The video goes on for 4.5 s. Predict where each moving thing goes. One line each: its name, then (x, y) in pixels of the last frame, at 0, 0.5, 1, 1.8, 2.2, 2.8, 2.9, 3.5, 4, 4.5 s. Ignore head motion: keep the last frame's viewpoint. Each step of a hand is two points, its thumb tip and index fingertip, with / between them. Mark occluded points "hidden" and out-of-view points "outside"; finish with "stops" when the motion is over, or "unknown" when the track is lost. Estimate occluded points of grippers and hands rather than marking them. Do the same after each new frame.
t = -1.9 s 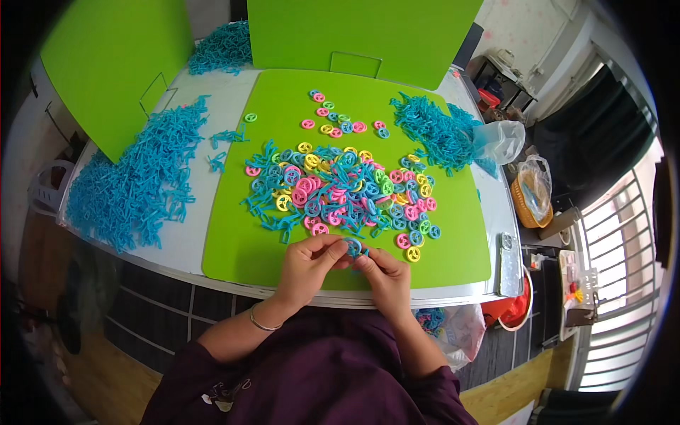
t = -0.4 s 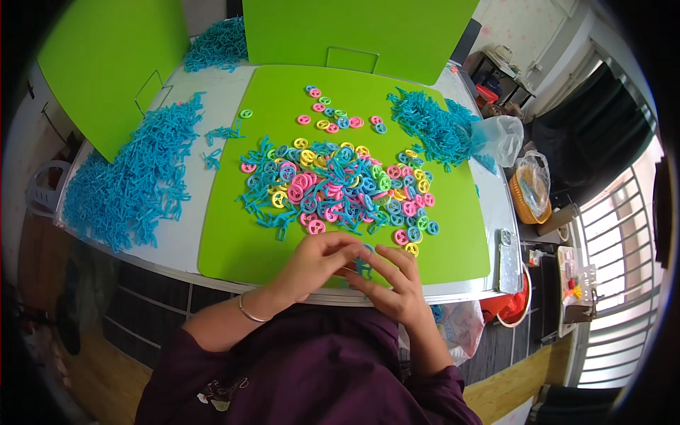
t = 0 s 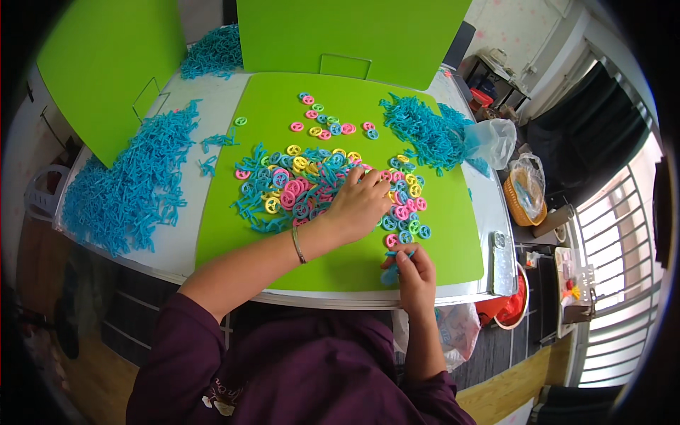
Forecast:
blue plastic wheel: (389, 276) (367, 282) (348, 294) (341, 296) (340, 281) hidden hidden hidden hidden hidden
teal toy bike frame: (397, 257) (359, 263) (348, 276) (352, 272) (347, 272) hidden hidden hidden hidden hidden
blue plastic wheel: hidden (347, 252) (339, 259) (342, 263) (343, 265) hidden hidden hidden hidden hidden
pink plastic wheel: (310, 232) (310, 232) (310, 232) (310, 232) (310, 232) (310, 232) (310, 232) (311, 237) (326, 228) (332, 237)
left hand: (383, 210)/(387, 202) (336, 250)/(344, 244) (329, 256)/(335, 251) (332, 262)/(337, 255) (338, 270)/(344, 255) (298, 240)/(294, 222) (302, 244)/(296, 226) (311, 239)/(314, 227) (326, 230)/(324, 225) (328, 237)/(334, 230)
right hand: (400, 253)/(393, 247) (366, 243)/(363, 248) (353, 252)/(351, 258) (344, 273)/(347, 260) (351, 270)/(353, 255) (449, 334)/(451, 310) (436, 322)/(442, 296) (359, 227)/(354, 208) (362, 242)/(359, 232) (354, 253)/(351, 241)

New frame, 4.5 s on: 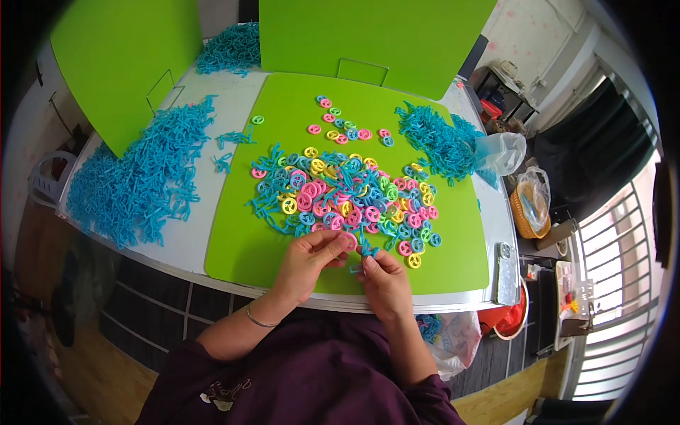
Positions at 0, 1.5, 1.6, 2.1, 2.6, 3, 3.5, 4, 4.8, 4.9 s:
pink plastic wheel: (346, 241) (349, 250) (344, 249) (378, 290) (366, 293) (360, 291) (359, 289) (359, 286) (404, 299) (422, 311)
teal toy bike frame: (364, 255) (353, 273) (348, 271) (384, 273) (367, 271) (363, 271) (358, 271) (362, 268) (397, 284) (416, 296)
pink plastic wheel: hidden hidden hidden (318, 226) (347, 253) (352, 256) (350, 260) (352, 264) (391, 268) (412, 284)
left hand: (342, 240)/(348, 234) (340, 242)/(350, 238) (337, 241)/(347, 239) (319, 232)/(318, 217) (346, 247)/(348, 244) (350, 247)/(355, 249) (349, 252)/(353, 257) (347, 254)/(352, 258) (316, 235)/(311, 215) (300, 234)/(292, 210)
right hand: (366, 258)/(363, 246) (363, 272)/(363, 248) (371, 274)/(367, 257) (394, 265)/(387, 261) (372, 259)/(366, 258) (369, 260)/(369, 260) (361, 265)/(363, 267) (364, 258)/(367, 261) (400, 259)/(383, 262) (418, 272)/(404, 274)

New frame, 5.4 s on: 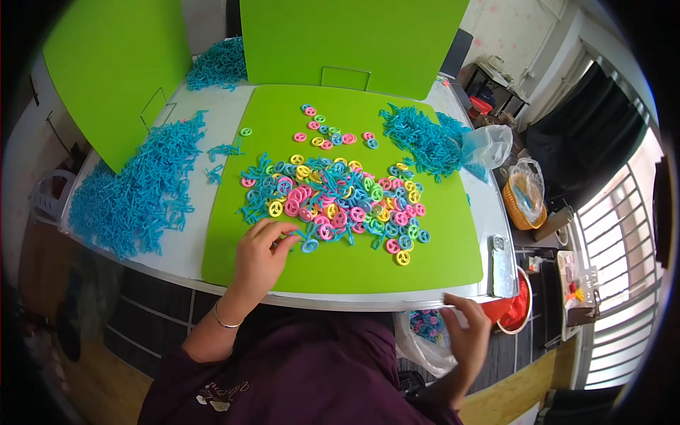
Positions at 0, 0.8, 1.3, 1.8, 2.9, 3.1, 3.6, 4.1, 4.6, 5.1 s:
blue plastic wheel: (309, 245) (346, 238) (350, 269) (343, 253) (345, 259) (335, 262) (382, 286) (365, 269) (349, 274) (354, 276)
teal toy bike frame: hidden (365, 217) (381, 227) (361, 258) (350, 264) (343, 282) (392, 264) (367, 251) (345, 260) (354, 257)
blue plastic wheel: hidden hidden hidden hidden hidden hidden hidden (341, 224) (335, 257) (344, 252)
left hand: (294, 239)/(291, 232) (324, 245)/(326, 232) (341, 258)/(342, 242) (342, 255)/(346, 247) (335, 254)/(344, 248) (329, 253)/(339, 251) (349, 215)/(347, 206) (339, 222)/(336, 220) (334, 244)/(333, 251) (336, 245)/(335, 251)
right hand: (442, 313)/(447, 297) (360, 228)/(358, 216) (378, 234)/(378, 223) (365, 263)/(360, 263) (350, 271)/(351, 251) (365, 281)/(363, 263) (390, 268)/(384, 262) (368, 248)/(364, 243) (346, 259)/(343, 252) (357, 249)/(356, 247)

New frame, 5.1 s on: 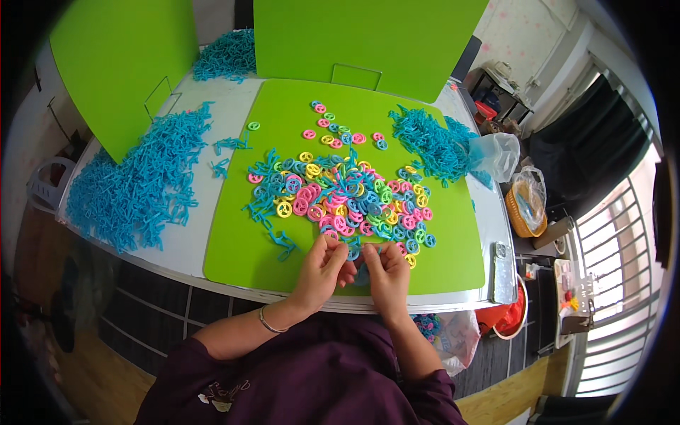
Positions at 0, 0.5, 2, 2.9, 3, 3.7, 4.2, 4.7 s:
blue plastic wheel: (361, 277) (364, 279) (394, 294) hidden hidden hidden hidden hidden
teal toy bike frame: (362, 258) (359, 263) (392, 276) (352, 270) (352, 269) (351, 267) hidden hidden
blue plastic wheel: (353, 253) (350, 262) (383, 263) (354, 259) (352, 258) (349, 258) hidden hidden
teal toy bike frame: (282, 243) (282, 243) (282, 243) (282, 243) (282, 243) (282, 243) (290, 249) (361, 276)
left hand: (346, 246)/(344, 252) (346, 253)/(343, 259) (291, 253)/(287, 246) (345, 261)/(342, 261) (346, 262)/(342, 262) (343, 261)/(342, 256) (287, 257)/(280, 237) (344, 272)/(353, 253)
right hand: (365, 251)/(364, 249) (361, 257)/(360, 257) (402, 257)/(384, 255) (359, 274)/(372, 257) (355, 273)/(365, 262) (354, 272)/(359, 260) (454, 331)/(464, 311) (356, 284)/(360, 269)

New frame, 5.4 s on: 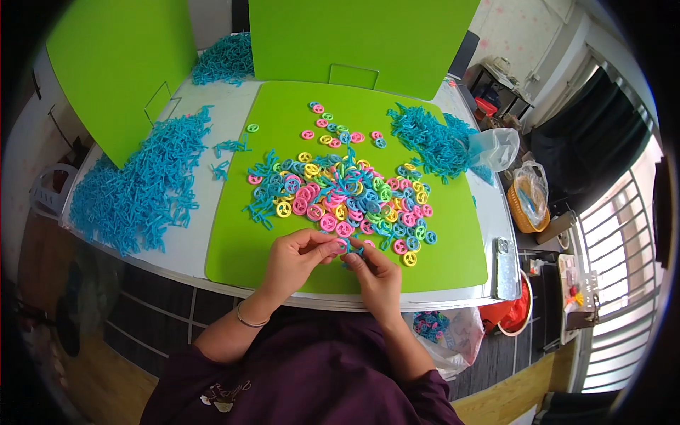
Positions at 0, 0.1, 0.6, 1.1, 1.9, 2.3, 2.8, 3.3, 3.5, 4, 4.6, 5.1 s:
teal toy bike frame: (354, 252) (350, 254) (341, 260) (343, 266) (371, 259) (371, 254) (363, 258) (354, 259) (356, 257) (363, 252) (360, 264) (347, 269)
pink plastic wheel: (340, 245) (341, 250) (337, 255) (335, 254) (368, 279) (370, 271) (361, 278) (353, 281) (359, 278) (352, 265) hidden hidden
pink plastic wheel: (344, 228) (344, 228) (344, 228) (344, 228) (344, 228) (346, 228) (352, 246) (349, 252) (342, 251) (342, 252) (343, 259) (340, 262)
left hand: (334, 246)/(335, 240) (334, 250)/(336, 245) (331, 252)/(333, 250) (327, 248)/(332, 245) (342, 234)/(343, 222) (347, 230)/(348, 219) (350, 249)/(354, 248) (339, 257)/(344, 248) (337, 256)/(342, 247) stops
right hand: (349, 258)/(350, 242) (348, 259)/(348, 243) (346, 265)/(345, 243) (347, 273)/(358, 241) (373, 252)/(365, 241) (374, 248)/(372, 230) (370, 252)/(362, 244) (361, 255)/(359, 233) (363, 255)/(359, 239) (367, 255)/(368, 238) (355, 268)/(358, 252) (352, 268)/(351, 255)

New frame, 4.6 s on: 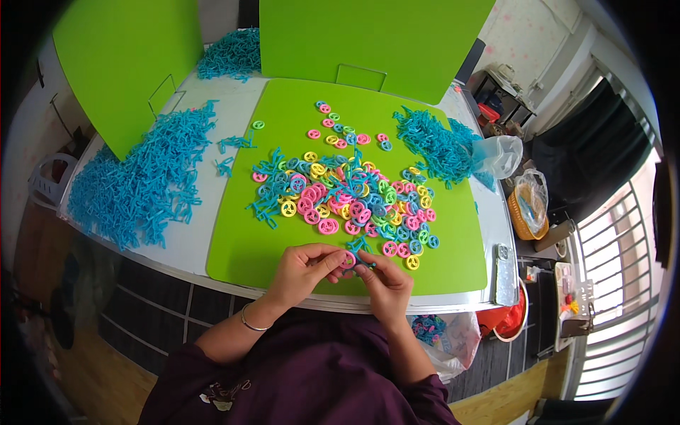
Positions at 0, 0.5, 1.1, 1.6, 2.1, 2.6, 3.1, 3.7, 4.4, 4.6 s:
teal toy bike frame: (363, 266) (351, 271) (343, 273) (349, 265) (473, 318) hidden hidden hidden hidden hidden
pink plastic wheel: (347, 260) (344, 263) (345, 259) (342, 259) (477, 305) hidden hidden hidden hidden hidden
blue plastic wheel: (319, 246) (319, 246) (319, 246) (319, 246) (319, 246) (328, 250) (347, 258) (340, 261) stops
teal toy bike frame: (357, 245) (357, 245) (357, 245) (357, 245) (357, 245) (357, 247) (355, 259) (344, 265) stops
left hand: (340, 257)/(347, 255) (337, 256)/(344, 253) (336, 257)/(340, 253) (336, 260)/(341, 235) (312, 254)/(311, 232) (323, 254)/(320, 243) (335, 256)/(339, 250) (331, 256)/(335, 252) stops
right hand: (358, 270)/(361, 253) (355, 269)/(354, 257) (353, 274)/(346, 266) (355, 276)/(351, 273) (475, 322)/(482, 313) (365, 255)/(360, 234) (357, 264)/(355, 248) (351, 270)/(351, 257) stops

